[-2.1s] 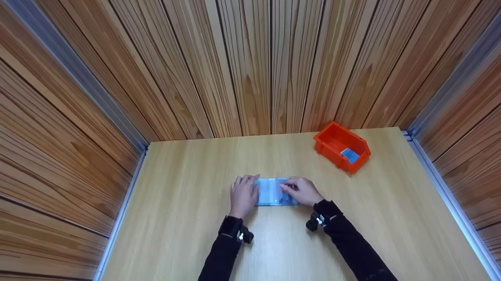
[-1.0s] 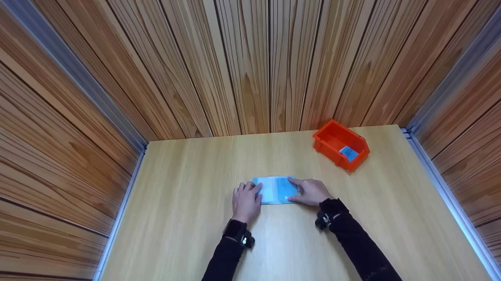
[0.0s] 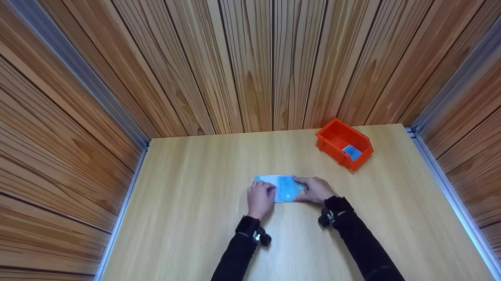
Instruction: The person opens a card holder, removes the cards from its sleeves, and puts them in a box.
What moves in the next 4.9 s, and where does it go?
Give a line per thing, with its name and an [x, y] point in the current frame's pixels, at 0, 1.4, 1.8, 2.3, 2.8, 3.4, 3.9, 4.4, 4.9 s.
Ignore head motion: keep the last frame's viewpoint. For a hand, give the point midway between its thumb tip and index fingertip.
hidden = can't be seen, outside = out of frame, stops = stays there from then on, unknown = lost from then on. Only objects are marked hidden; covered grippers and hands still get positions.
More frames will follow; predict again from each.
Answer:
blue card: [288, 188] [288, 187] [289, 188] [288, 188] [269, 184] [273, 181] [285, 176] [299, 167] [339, 145]
left hand: [278, 189] [283, 186] [278, 189] [283, 189] [266, 185] [268, 182] [280, 178] [274, 181] [267, 186]
right hand: [297, 188] [297, 189] [297, 189] [297, 189] [297, 189] [297, 186] [296, 176] [310, 167] [350, 149]

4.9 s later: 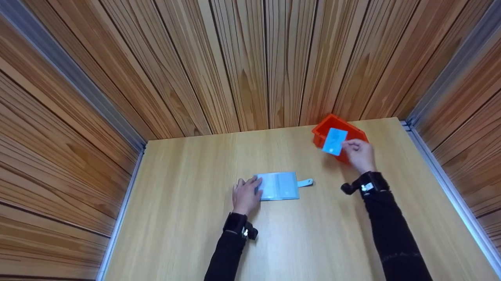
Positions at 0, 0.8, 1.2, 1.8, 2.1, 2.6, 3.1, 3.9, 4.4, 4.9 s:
blue card: [335, 141] [352, 141] [351, 145] [345, 144] stops
left hand: [265, 185] [265, 185] [265, 185] [265, 185] [264, 185] [265, 185] [265, 185] [265, 186] [264, 183] [260, 174]
right hand: [346, 145] [364, 145] [360, 150] [357, 148] [353, 141] [300, 157] [291, 183] [292, 189] [294, 185] [280, 182]

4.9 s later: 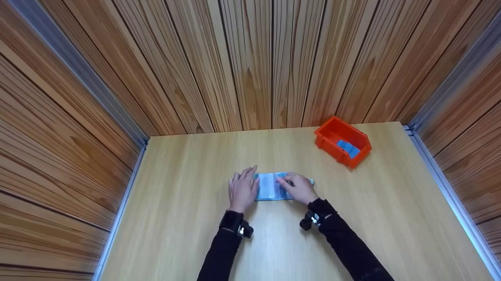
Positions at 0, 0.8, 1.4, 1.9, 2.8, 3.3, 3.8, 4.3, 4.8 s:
blue card: hidden [287, 185] [287, 185] [288, 186] [288, 185] [265, 181] [261, 182] [270, 174] [279, 176]
left hand: [262, 174] [267, 185] [265, 185] [280, 186] [283, 186] [263, 182] [258, 183] [266, 177] [276, 179]
right hand: [281, 182] [283, 187] [294, 186] [295, 186] [295, 186] [295, 186] [294, 186] [294, 177] [289, 177]

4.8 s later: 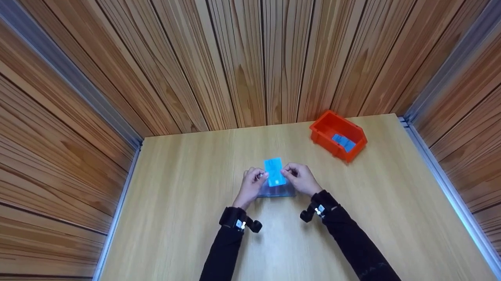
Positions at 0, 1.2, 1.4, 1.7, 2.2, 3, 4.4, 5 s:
blue card: [275, 173] [355, 135] [353, 141] [351, 144] stops
left hand: [272, 175] [261, 182] stops
right hand: [285, 174] [365, 138] [363, 144] [360, 148] [356, 151] [354, 141] [290, 181] [287, 180]

